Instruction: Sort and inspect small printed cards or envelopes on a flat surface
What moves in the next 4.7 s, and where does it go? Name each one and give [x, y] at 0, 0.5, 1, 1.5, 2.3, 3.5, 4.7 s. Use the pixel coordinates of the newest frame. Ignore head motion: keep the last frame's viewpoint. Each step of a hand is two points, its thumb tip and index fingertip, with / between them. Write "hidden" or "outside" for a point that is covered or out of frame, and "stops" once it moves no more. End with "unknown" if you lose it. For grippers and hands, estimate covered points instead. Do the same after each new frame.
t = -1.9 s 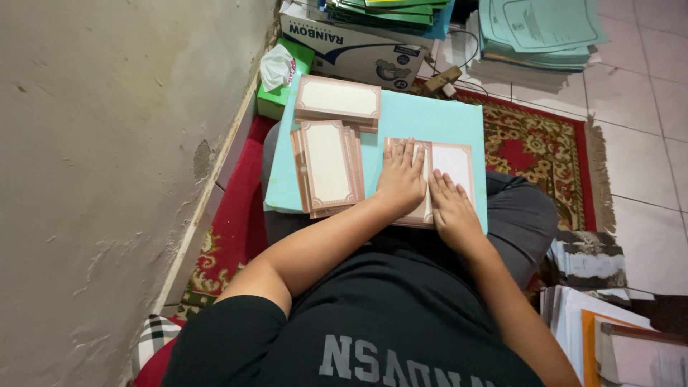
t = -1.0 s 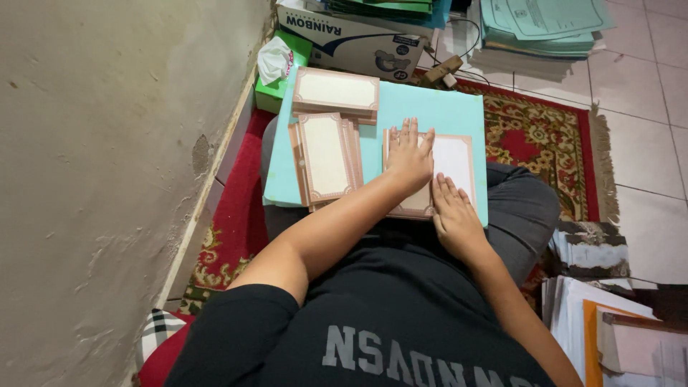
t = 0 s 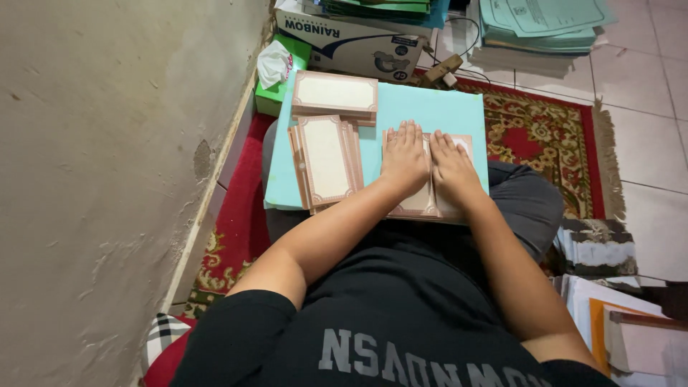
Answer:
left hand: [425, 153]/[418, 128] [425, 155]/[418, 128] [425, 154]/[420, 126] [426, 153]/[422, 129] [425, 153]/[421, 131] [425, 157]/[429, 141] [419, 222]/[437, 197]
right hand: [437, 168]/[430, 136] [433, 196]/[431, 166] [435, 194]/[433, 164] [432, 182]/[430, 154] [433, 171]/[429, 143] [434, 189]/[431, 159] [441, 181]/[452, 149]

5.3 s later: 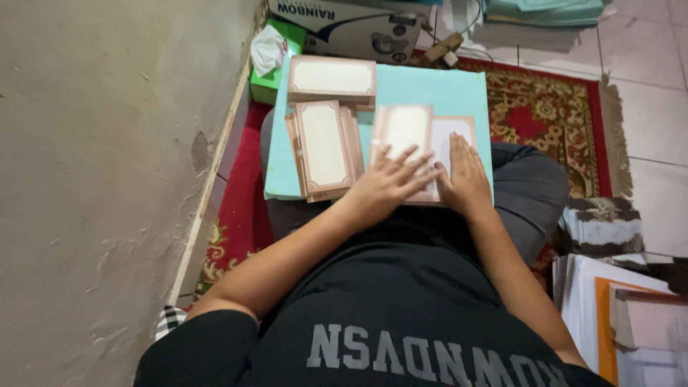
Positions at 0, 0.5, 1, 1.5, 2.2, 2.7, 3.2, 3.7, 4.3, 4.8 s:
pink-bordered folding card: [403, 151] [333, 146] stops
pink-bordered folding card: [449, 158] [449, 158] [432, 160] [426, 163] [429, 160] [427, 161] [431, 161] [422, 155] [430, 146] [424, 147]
left hand: [422, 189]/[435, 176] [393, 182]/[406, 167] [439, 181]/[446, 153] [445, 184]/[447, 161] [441, 185]/[437, 156] [441, 182]/[437, 154] [437, 176]/[442, 167] [436, 146]/[435, 171] [440, 153]/[433, 172] [442, 157]/[433, 173]
right hand: [436, 166]/[452, 135] [434, 168]/[446, 141] [449, 169]/[459, 152] [468, 158]/[480, 155] [473, 157]/[483, 141] [462, 166]/[464, 153] [475, 164]/[482, 160] [454, 161]/[459, 166] [437, 173]/[460, 181] [424, 180]/[453, 188]

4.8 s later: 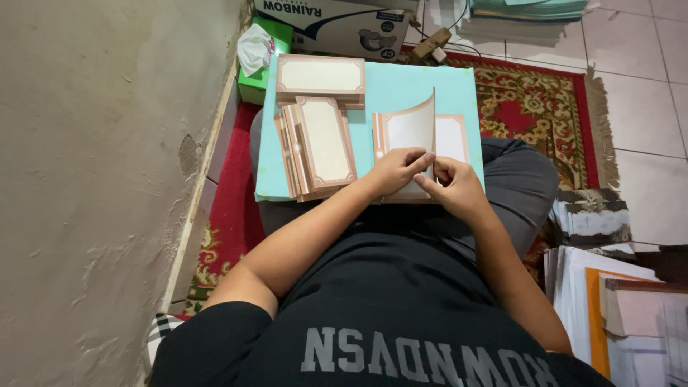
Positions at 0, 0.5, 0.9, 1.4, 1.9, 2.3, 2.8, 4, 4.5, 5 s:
pink-bordered folding card: [414, 147] [414, 147] [411, 151] [425, 153] [420, 147] [401, 147] [399, 158] stops
left hand: [433, 154]/[425, 170] [431, 154]/[422, 169] [423, 154]/[421, 169] [423, 183]/[425, 159] [424, 195]/[424, 158] [431, 163]/[443, 153] [419, 155]/[424, 131] [417, 155]/[417, 129] stops
right hand: [416, 178]/[445, 185] [420, 172]/[445, 184] [475, 153]/[472, 157] [479, 153]/[451, 152] [475, 160]/[430, 162] [393, 197]/[405, 193] [431, 185]/[422, 153] [429, 173]/[419, 141] [425, 151]/[413, 122] [427, 167]/[415, 135]

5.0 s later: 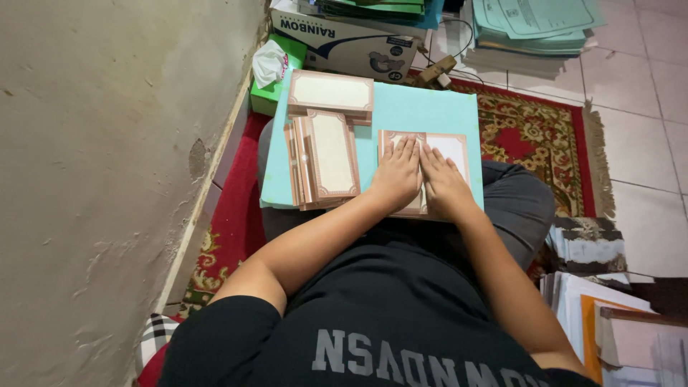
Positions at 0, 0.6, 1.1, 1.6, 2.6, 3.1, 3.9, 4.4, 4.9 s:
left hand: [419, 171]/[418, 145] [418, 172]/[417, 144] [417, 172]/[417, 144] [425, 158]/[424, 133] [421, 163]/[422, 136] stops
right hand: [429, 182]/[419, 151] [431, 190]/[422, 160] [429, 184]/[427, 152] [430, 211]/[427, 177] [429, 172]/[425, 141] [429, 178]/[424, 148] [429, 178]/[421, 146] stops

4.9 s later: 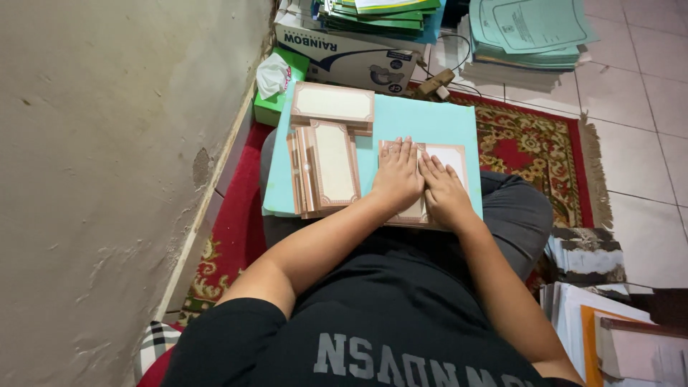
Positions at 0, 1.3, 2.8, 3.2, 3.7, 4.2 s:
left hand: [418, 170]/[415, 145] [423, 169]/[423, 147] [425, 171]/[423, 147] [443, 174]/[453, 162] [426, 292]/[403, 277] [421, 226]/[417, 223]
right hand: [431, 192]/[418, 160] [431, 219]/[426, 186] [433, 207]/[426, 175] [445, 185]/[437, 152] [436, 206]/[444, 197] [413, 195]/[429, 169]

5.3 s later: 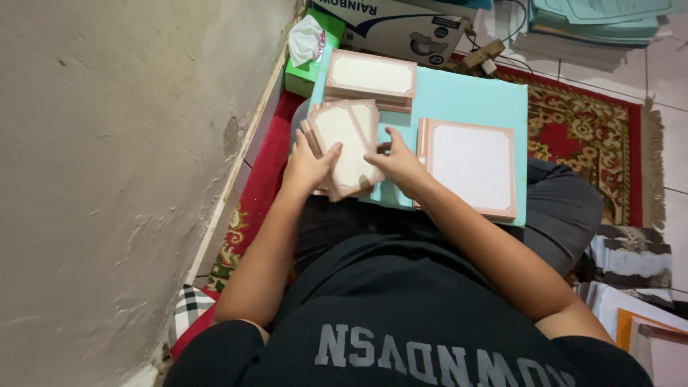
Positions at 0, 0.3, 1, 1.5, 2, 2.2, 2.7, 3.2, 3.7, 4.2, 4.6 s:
loose pile of folded cards: [340, 151] [333, 145] [381, 80] [362, 96] [356, 129] [358, 133] [360, 125] [370, 130] [367, 128] [363, 136] [371, 143]
neat stack of folded cards: [372, 77] [372, 77] [377, 95] hidden hidden hidden hidden hidden hidden hidden hidden
left hand: [342, 143]/[297, 131] [328, 144]/[298, 130] [340, 51]/[297, 40] [336, 97]/[325, 74] [324, 150]/[302, 103] [329, 152]/[335, 121] [325, 145]/[326, 104] [341, 143]/[328, 123] [347, 131]/[340, 119] [351, 139]/[357, 132] [355, 145]/[363, 139]
right hand: [361, 157]/[389, 129] [341, 167]/[342, 146] [424, 91]/[428, 89] [391, 99]/[388, 85] [393, 152]/[410, 106] [395, 150]/[395, 109] [394, 146]/[393, 101] [407, 135]/[409, 114] [391, 125]/[402, 118] [361, 138]/[356, 129] [377, 139]/[377, 135]

